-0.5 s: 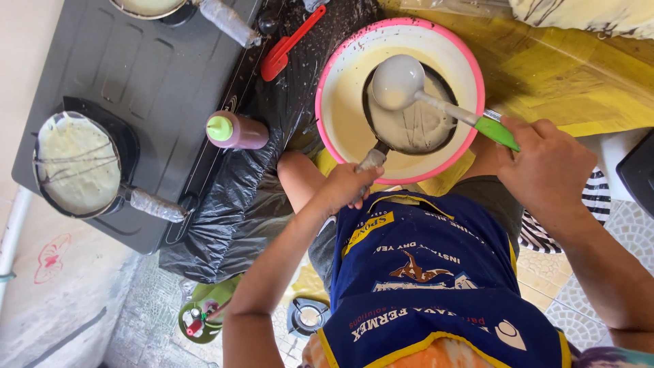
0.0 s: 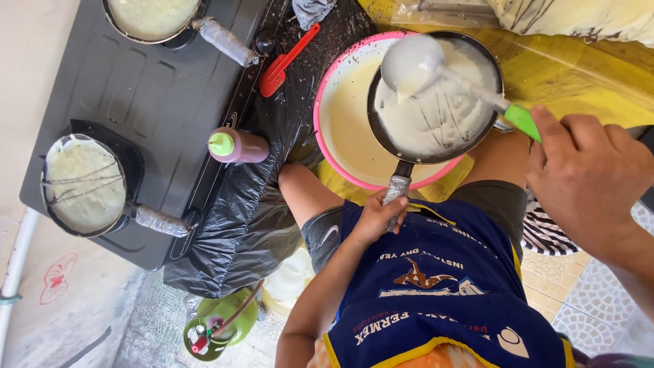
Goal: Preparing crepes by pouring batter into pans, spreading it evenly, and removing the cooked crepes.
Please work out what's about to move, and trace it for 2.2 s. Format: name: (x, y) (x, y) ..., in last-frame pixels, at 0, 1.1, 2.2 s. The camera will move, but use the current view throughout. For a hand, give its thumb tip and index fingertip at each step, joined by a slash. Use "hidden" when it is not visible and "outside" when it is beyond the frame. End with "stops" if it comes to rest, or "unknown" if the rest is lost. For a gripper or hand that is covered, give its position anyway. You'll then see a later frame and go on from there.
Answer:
small black crepe pan with wrapped handle: (434, 100) (411, 68) (406, 100)
ladle with green handle: (452, 77) (430, 103) (416, 73)
left hand: (404, 200)/(406, 198) (379, 180)/(380, 181) (373, 183)/(369, 193)
right hand: (550, 126)/(545, 104) (539, 163)/(549, 130) (478, 121)/(488, 98)

